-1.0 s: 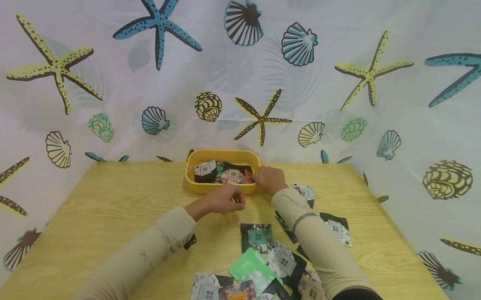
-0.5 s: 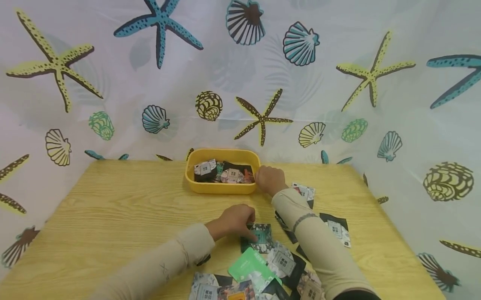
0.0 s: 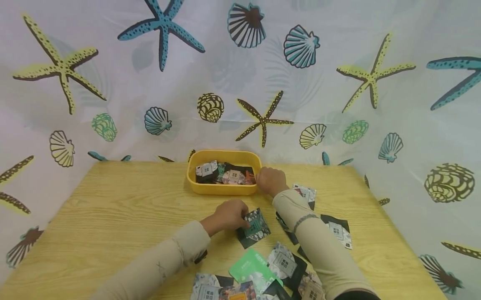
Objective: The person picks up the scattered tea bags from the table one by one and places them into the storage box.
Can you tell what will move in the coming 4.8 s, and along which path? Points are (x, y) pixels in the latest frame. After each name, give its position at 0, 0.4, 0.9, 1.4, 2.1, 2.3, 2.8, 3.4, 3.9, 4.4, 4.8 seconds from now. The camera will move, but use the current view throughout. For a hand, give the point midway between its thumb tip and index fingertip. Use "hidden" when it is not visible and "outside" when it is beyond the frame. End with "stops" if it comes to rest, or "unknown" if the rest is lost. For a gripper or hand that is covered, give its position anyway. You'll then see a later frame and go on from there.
teal and black tea bag: (253, 227) (232, 180) (221, 168) (235, 167) stops
flat bright green packet: (253, 270) (253, 270) (253, 270) (253, 270) (257, 269) (261, 272) (260, 272) (256, 253) (239, 204) (228, 179) (223, 170)
left hand: (249, 221) (227, 179) (217, 165) (236, 184) (248, 264) (253, 265) (251, 264) (248, 237) (232, 199) (222, 174) (217, 169)

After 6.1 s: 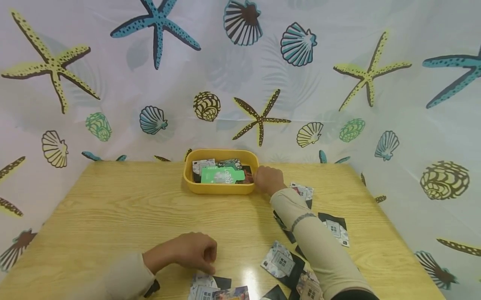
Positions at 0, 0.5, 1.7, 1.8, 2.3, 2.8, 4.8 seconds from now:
white and black tea bag: (206, 287) (210, 286) (211, 191) (211, 183) (220, 168) (227, 164) (232, 168)
left hand: (216, 260) (209, 283) (207, 187) (206, 180) (215, 163) (225, 162) unknown

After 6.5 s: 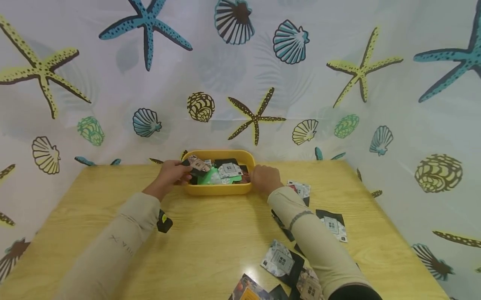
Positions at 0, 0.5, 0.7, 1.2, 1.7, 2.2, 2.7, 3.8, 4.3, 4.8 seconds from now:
orange-label tea bag: (250, 291) (250, 291) (250, 291) (252, 293) (243, 289) (241, 288) (224, 195) (202, 166) stops

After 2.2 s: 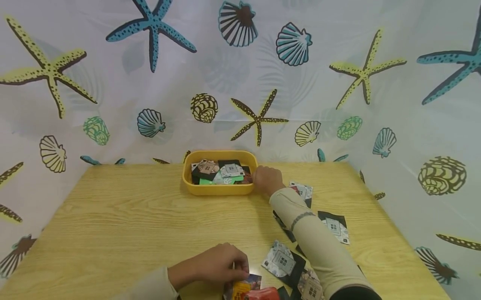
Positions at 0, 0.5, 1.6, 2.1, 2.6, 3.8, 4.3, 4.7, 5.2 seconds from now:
orange-label tea bag: (242, 287) (226, 196) (205, 167) stops
bright red and black tea bag: (262, 294) (262, 294) (262, 294) (260, 296) (262, 297) (221, 185) (203, 173) (203, 178) (203, 178)
left hand: (247, 270) (219, 186) (228, 208) (248, 278) (250, 286) (213, 181) (197, 170) (187, 173) (187, 176)
right hand: (259, 176) (259, 176) (259, 176) (259, 176) (260, 176) (260, 177) (259, 176) (261, 176) (277, 195)

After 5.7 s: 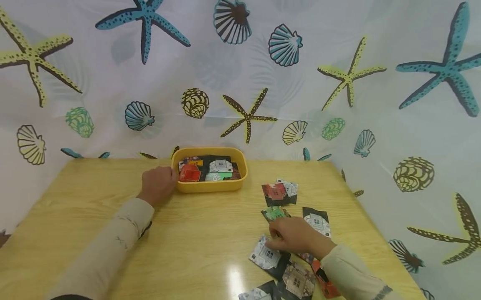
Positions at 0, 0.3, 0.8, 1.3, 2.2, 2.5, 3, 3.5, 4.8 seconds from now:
white and black tea bag: (269, 257) (268, 257) (251, 222) (229, 168) (229, 170) (229, 170) (229, 170) (229, 170) hidden
white and black tea bag: (260, 293) (260, 293) (260, 293) (260, 293) (260, 293) (260, 293) (247, 291) (240, 225) (219, 171)
right hand: (270, 237) (270, 249) (257, 211) (241, 168) (248, 194) (249, 258) (248, 285) (245, 211) (297, 216)

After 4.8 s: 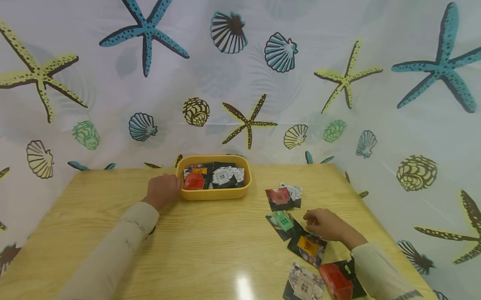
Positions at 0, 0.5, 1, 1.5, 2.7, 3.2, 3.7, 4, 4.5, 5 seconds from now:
orange-label tea bag: (307, 247) (303, 247) (271, 212) (230, 174) (227, 169) stops
white and black tea bag: (318, 221) (318, 221) (318, 221) (318, 221) (320, 224) (313, 210) (250, 174) (228, 177) (219, 180) (219, 180)
dark red and black tea bag: (279, 198) (279, 198) (279, 198) (279, 198) (279, 198) (279, 198) (279, 198) (279, 198) (279, 198) (255, 186)
right hand: (301, 219) (302, 236) (279, 204) (244, 172) (327, 222) (317, 205) (262, 173) (241, 172) (255, 172) (258, 185)

